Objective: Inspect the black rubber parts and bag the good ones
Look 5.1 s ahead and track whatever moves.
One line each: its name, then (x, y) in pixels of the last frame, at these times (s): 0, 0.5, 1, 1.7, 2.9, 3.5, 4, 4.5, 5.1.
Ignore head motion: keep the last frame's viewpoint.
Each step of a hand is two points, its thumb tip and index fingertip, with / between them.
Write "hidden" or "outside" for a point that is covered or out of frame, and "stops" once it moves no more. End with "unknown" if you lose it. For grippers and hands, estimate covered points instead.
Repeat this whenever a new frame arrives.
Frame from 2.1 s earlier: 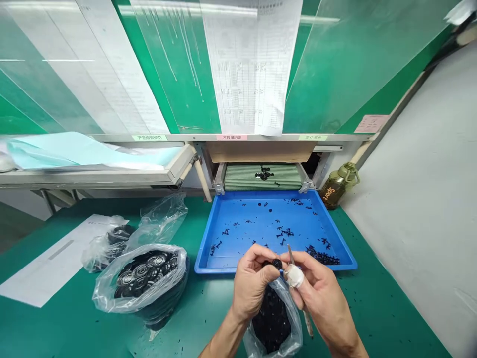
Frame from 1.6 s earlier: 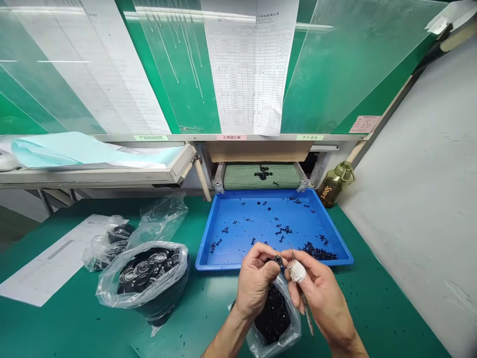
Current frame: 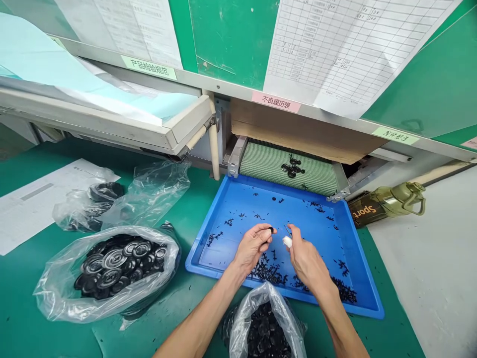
thin trimming knife with pale handle: (297, 242) (302, 251) (299, 253) (293, 222) (285, 205) (294, 242) (297, 249) (281, 237) (282, 232)
handful of small black rubber parts: (268, 232) (267, 231) (267, 231) (261, 231) (257, 229) (266, 229) (264, 229) (264, 231) (262, 235)
left hand: (271, 232)/(272, 227) (269, 229)/(272, 227) (270, 232)/(271, 227) (264, 223)/(266, 220) (258, 220)/(259, 220) (267, 226)/(269, 222) (269, 227)/(268, 223) (267, 227)/(267, 224) (266, 224)/(268, 225)
right hand: (292, 244)/(285, 227) (290, 246)/(276, 235) (284, 243)/(274, 239) (292, 220)/(283, 217) (277, 201)/(271, 200) (286, 238)/(272, 224) (280, 239)/(272, 233) (282, 233)/(274, 235) (279, 227)/(270, 223)

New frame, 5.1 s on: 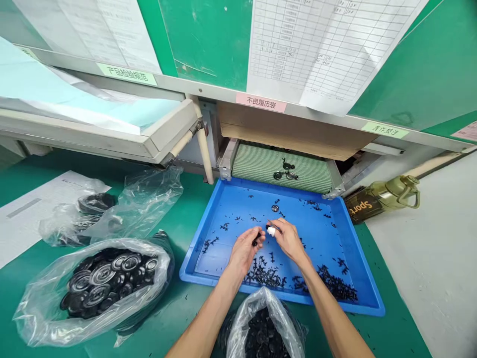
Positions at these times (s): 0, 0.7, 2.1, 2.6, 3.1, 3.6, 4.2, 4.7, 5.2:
thin trimming knife with pale handle: (279, 234) (298, 255) (290, 213) (286, 239) (291, 251) (294, 254) (298, 254) (295, 255) (300, 223)
left hand: (261, 227)/(263, 228) (267, 234)/(267, 230) (263, 227)/(265, 226) (270, 234)/(272, 231) (265, 232)/(265, 228) stops
right hand: (276, 229)/(266, 225) (283, 247)/(273, 236) (285, 212)/(280, 208) (275, 235)/(269, 232) (286, 247)/(276, 234) (278, 242)/(269, 237) (283, 246)/(272, 241) (278, 243)/(269, 237) unknown

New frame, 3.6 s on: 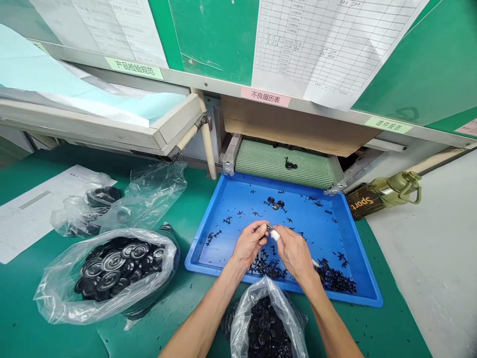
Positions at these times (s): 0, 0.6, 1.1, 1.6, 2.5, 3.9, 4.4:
thin trimming knife with pale handle: (294, 247) (298, 247) (295, 248) (300, 218) (307, 176) (293, 248) (286, 235)

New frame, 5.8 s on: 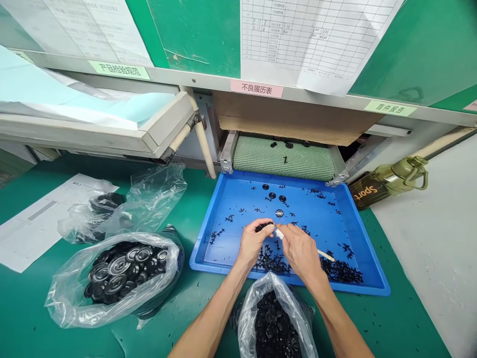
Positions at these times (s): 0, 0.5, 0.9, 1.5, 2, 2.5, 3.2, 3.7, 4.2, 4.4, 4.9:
thin trimming knife with pale handle: (303, 244) (307, 255) (309, 255) (305, 247) (311, 246) (293, 240) (310, 249) (297, 245) (301, 243) (323, 259) (332, 273)
handful of small black rubber parts: (263, 227) (264, 229) (269, 231) (265, 228) (269, 231) (269, 229) (269, 230) (270, 231) (272, 231) (271, 231) (269, 292)
left hand: (274, 226)/(273, 221) (275, 228)/(276, 224) (279, 231)/(280, 227) (277, 229)/(276, 224) (280, 231)/(281, 226) (279, 230)/(278, 225) (281, 231)/(280, 227) (280, 231)/(281, 227) (283, 232)/(281, 227) (283, 233)/(280, 228) (293, 297)/(287, 285)
right hand: (286, 235)/(276, 228) (289, 240)/(278, 238) (294, 241)/(280, 235) (291, 238)/(279, 230) (292, 238)/(281, 232) (290, 234)/(281, 239) (292, 240)/(281, 230) (290, 237)/(282, 240) (297, 236)/(286, 232) (309, 247)/(297, 238) (315, 261)/(305, 256)

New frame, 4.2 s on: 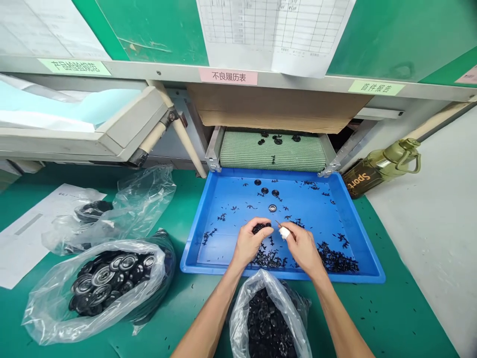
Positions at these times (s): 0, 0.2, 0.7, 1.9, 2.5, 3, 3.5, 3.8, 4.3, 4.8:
thin trimming knife with pale handle: (292, 238) (315, 253) (325, 265) (329, 265) (323, 263) (323, 258) (357, 304) (375, 351) (359, 352) (297, 261)
handful of small black rubber parts: (261, 228) (260, 228) (250, 295) outside hidden hidden hidden hidden hidden hidden
small black rubber cap: (261, 142) (261, 142) (261, 142) (261, 142) (261, 142) (263, 144) (286, 246) (303, 275) (293, 273) (279, 241)
left hand: (272, 228)/(270, 223) (272, 229)/(270, 224) (274, 300)/(271, 285) outside/(297, 352) (256, 190)/(259, 187) (264, 146)/(265, 144) (294, 261)/(287, 250) (314, 310)/(305, 284) (301, 301)/(295, 279) (280, 248)/(276, 242)
right hand: (288, 231)/(277, 227) (300, 241)/(288, 233) (308, 254)/(299, 249) (308, 257)/(300, 249) (306, 255)/(295, 252) (308, 252)/(295, 244) (337, 287)/(314, 262) (345, 326)/(317, 295) (329, 318)/(305, 285) (297, 256)/(285, 256)

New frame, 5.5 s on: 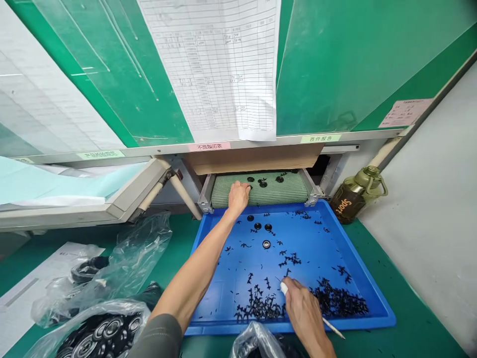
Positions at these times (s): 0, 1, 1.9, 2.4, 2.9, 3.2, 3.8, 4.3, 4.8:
thin trimming knife with pale handle: (312, 309) (319, 312) (327, 335) (328, 338) (295, 295) (294, 252) (269, 188) (276, 310) outside
small black rubber cap: (250, 188) (265, 256) (277, 286) (282, 285) (276, 270) hidden hidden hidden hidden
small black rubber cap: hidden hidden hidden hidden hidden hidden (253, 177) (241, 283) (248, 317)
left hand: (249, 187)/(250, 186) (261, 249)/(266, 251) (274, 282)/(279, 277) (283, 286)/(283, 280) (275, 272)/(279, 266) (255, 263)/(258, 261) (236, 263)/(238, 263) (239, 283)/(246, 274) (245, 325)/(251, 306)
right hand: (292, 290)/(283, 289) (304, 290)/(288, 274) (306, 315)/(288, 291) (303, 311)/(288, 287) (287, 283)/(278, 287) (288, 246)/(283, 246) (256, 179)/(257, 187) (266, 293)/(243, 277) (272, 347)/(256, 320)

